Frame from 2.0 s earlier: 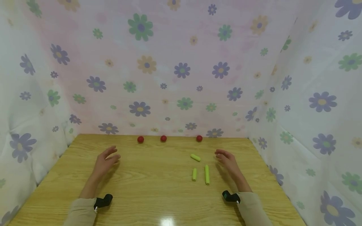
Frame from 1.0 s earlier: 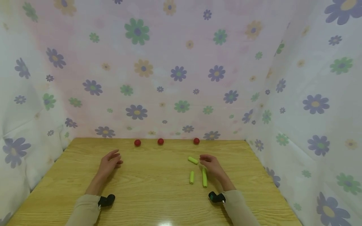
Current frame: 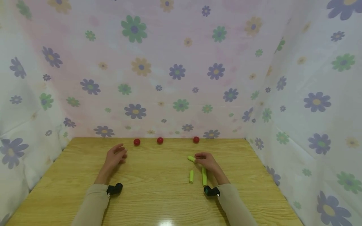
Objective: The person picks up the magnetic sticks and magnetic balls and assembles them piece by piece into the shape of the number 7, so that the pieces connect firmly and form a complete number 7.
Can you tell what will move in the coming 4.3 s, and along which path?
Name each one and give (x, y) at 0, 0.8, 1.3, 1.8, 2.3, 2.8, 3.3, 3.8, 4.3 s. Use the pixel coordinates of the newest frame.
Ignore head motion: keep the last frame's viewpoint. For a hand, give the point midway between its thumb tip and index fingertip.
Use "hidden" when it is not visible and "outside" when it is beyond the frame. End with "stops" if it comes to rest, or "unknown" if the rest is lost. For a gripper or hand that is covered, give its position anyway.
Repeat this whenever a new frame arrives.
red magnetic ball: (137, 143) (137, 143) (137, 142) (136, 141) (133, 141) (138, 143) (148, 147) (151, 149) (152, 150)
short yellow-green magnetic stick: (192, 159) (192, 158) (193, 158) (192, 158) (193, 158) (195, 157) (192, 153) (187, 155) (183, 156)
left hand: (127, 148) (136, 141) (139, 139) (139, 141) (136, 140) (141, 142) (151, 146) (154, 149) (156, 150)
right hand: (198, 159) (197, 159) (198, 160) (198, 159) (198, 159) (201, 156) (197, 153) (193, 155) (188, 156)

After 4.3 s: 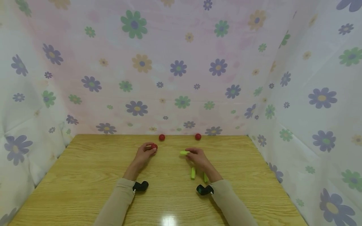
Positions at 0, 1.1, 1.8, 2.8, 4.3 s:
short yellow-green magnetic stick: (185, 153) (176, 155) (173, 154) (168, 150) (167, 151)
right hand: (190, 153) (181, 154) (180, 153) (174, 150) (173, 151)

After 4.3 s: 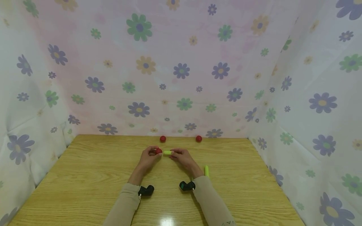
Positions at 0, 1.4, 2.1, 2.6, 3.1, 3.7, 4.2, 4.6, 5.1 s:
right hand: (174, 153) (174, 153) (174, 153) (175, 152) (176, 152) (181, 155) (188, 152) (195, 150) (201, 148)

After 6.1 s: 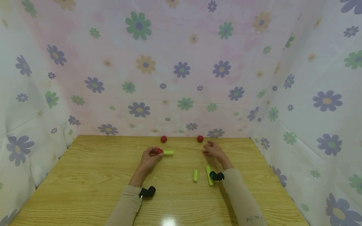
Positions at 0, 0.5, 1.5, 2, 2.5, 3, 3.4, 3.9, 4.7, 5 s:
red magnetic ball: (200, 139) (200, 139) (200, 139) (200, 139) (199, 139) (199, 140) (198, 140) (195, 138) (188, 143) (186, 146)
right hand: (209, 145) (206, 141) (203, 140) (203, 139) (203, 140) (201, 142) (201, 140) (198, 139) (191, 144) (189, 147)

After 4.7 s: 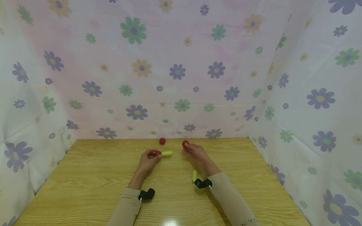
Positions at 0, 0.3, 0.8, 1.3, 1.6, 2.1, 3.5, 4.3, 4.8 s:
red magnetic ball: (186, 144) (184, 147) (181, 150) (178, 154) stops
right hand: (189, 145) (187, 148) (185, 151) (181, 155) (180, 155) (179, 154) (178, 154) (179, 155) (181, 155)

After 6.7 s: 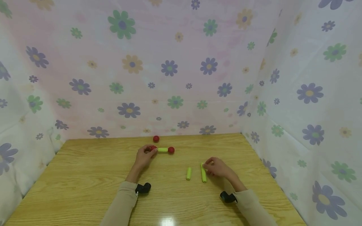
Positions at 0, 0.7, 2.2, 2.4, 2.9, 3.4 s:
long yellow-green magnetic stick: (204, 173) (201, 173) (197, 169) (197, 167) (196, 165) (190, 162)
right hand: (208, 166) (207, 170) (205, 168) (205, 167) (203, 164) (198, 158)

